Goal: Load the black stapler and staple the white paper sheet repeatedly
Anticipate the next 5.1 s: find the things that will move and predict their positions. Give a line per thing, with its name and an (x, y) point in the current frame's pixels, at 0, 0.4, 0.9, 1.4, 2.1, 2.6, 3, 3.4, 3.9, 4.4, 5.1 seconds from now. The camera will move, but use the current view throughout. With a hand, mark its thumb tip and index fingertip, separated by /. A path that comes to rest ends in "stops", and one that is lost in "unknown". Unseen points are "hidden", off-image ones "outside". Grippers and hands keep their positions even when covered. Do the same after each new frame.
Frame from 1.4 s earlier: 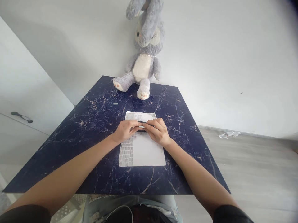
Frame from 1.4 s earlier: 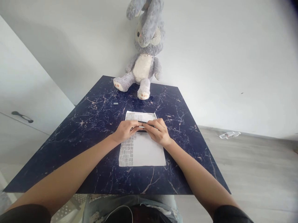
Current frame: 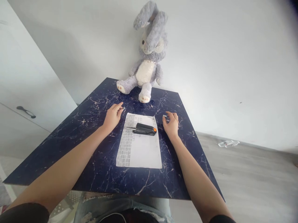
black stapler with orange button: (145, 129) (143, 129) (145, 126) (146, 126) (146, 126) (149, 127) (146, 131) (146, 132) (162, 121) (159, 126) (156, 128)
white printed paper sheet: (139, 141) (139, 141) (139, 141) (139, 141) (139, 141) (139, 141) (139, 141) (139, 141) (131, 149) (129, 152) (129, 152)
small silver staple strip: (122, 107) (128, 115) (136, 120) (134, 122) hidden hidden hidden hidden hidden hidden hidden
left hand: (123, 110)/(125, 103) (130, 115)/(132, 114) (136, 122)/(138, 120) (137, 124)/(137, 121) (137, 127)/(137, 125) (136, 128)/(138, 126) (141, 134)/(141, 126) (142, 134)/(141, 127) (139, 132)/(138, 130) (140, 136)/(150, 131) (143, 142)/(153, 134)
right hand: (165, 117)/(165, 112) (143, 133)/(140, 123) (146, 129)/(145, 121) (147, 129)/(145, 121) (147, 130)/(145, 121) (148, 130)/(148, 123) (144, 134)/(143, 126) (143, 134)/(143, 127) (159, 121)/(161, 117) (154, 128)/(155, 122) (155, 123)/(153, 126)

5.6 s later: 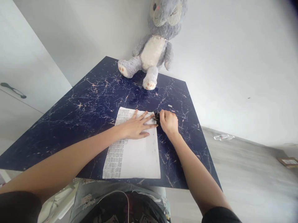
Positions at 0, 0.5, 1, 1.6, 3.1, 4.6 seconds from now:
black stapler with orange button: (159, 118) (156, 118) (156, 118) (154, 118) (162, 116) (182, 132)
right hand: (162, 110)/(160, 118) (161, 111)/(160, 120) (159, 111)/(155, 117) (157, 112)/(156, 119) (164, 109)/(165, 117) (177, 116)/(174, 107)

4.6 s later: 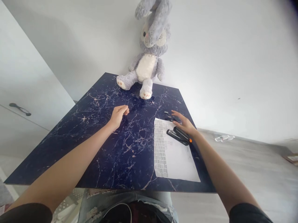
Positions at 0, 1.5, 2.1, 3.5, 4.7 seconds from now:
black stapler with orange button: (180, 136) (180, 136) (125, 122) (155, 122) (150, 127)
left hand: (128, 107)/(128, 114) (96, 94)/(98, 102) (124, 107)/(128, 110) (139, 135)/(144, 121) (133, 114)/(143, 115)
right hand: (173, 121)/(171, 114) (126, 111)/(120, 111) (127, 130)/(124, 123) (157, 126)/(157, 118) (156, 133)/(151, 123)

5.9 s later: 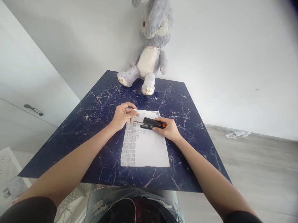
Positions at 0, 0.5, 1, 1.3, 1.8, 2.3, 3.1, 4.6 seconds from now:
left hand: (138, 112)/(135, 109) (151, 129)/(147, 123) (122, 106)/(124, 103) (125, 109)/(126, 109) (128, 104)/(127, 104) (124, 102)/(125, 103) (122, 98)/(123, 101) (141, 124)/(140, 123)
right hand: (153, 127)/(154, 121) (151, 132)/(148, 130) (176, 115)/(173, 115) (174, 116)/(170, 114) stops

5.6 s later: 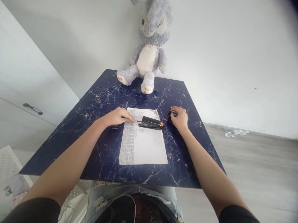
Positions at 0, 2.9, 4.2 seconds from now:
black stapler with orange button: (151, 123) (159, 116) (169, 118)
left hand: (132, 121)/(134, 122) (152, 101)/(147, 110) (155, 133)/(162, 124)
right hand: (173, 112)/(170, 111) (156, 118)/(157, 112) (164, 115)/(166, 117)

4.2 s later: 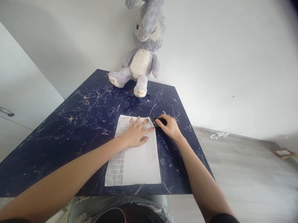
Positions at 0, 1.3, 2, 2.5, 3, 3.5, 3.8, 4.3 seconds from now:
black stapler with orange button: (161, 122) (157, 123) (156, 123) (159, 122) (163, 120) (155, 123) (142, 133) (171, 133)
white printed paper sheet: (134, 150) (134, 150) (134, 150) (134, 150) (134, 150) (134, 150) (143, 153) (167, 146)
right hand: (156, 119)/(158, 121) (158, 115)/(159, 124) (158, 117)/(158, 125) (155, 119)/(156, 123) (166, 112)/(165, 120) (152, 125)/(156, 124) (143, 136)/(143, 134) (167, 129)/(172, 132)

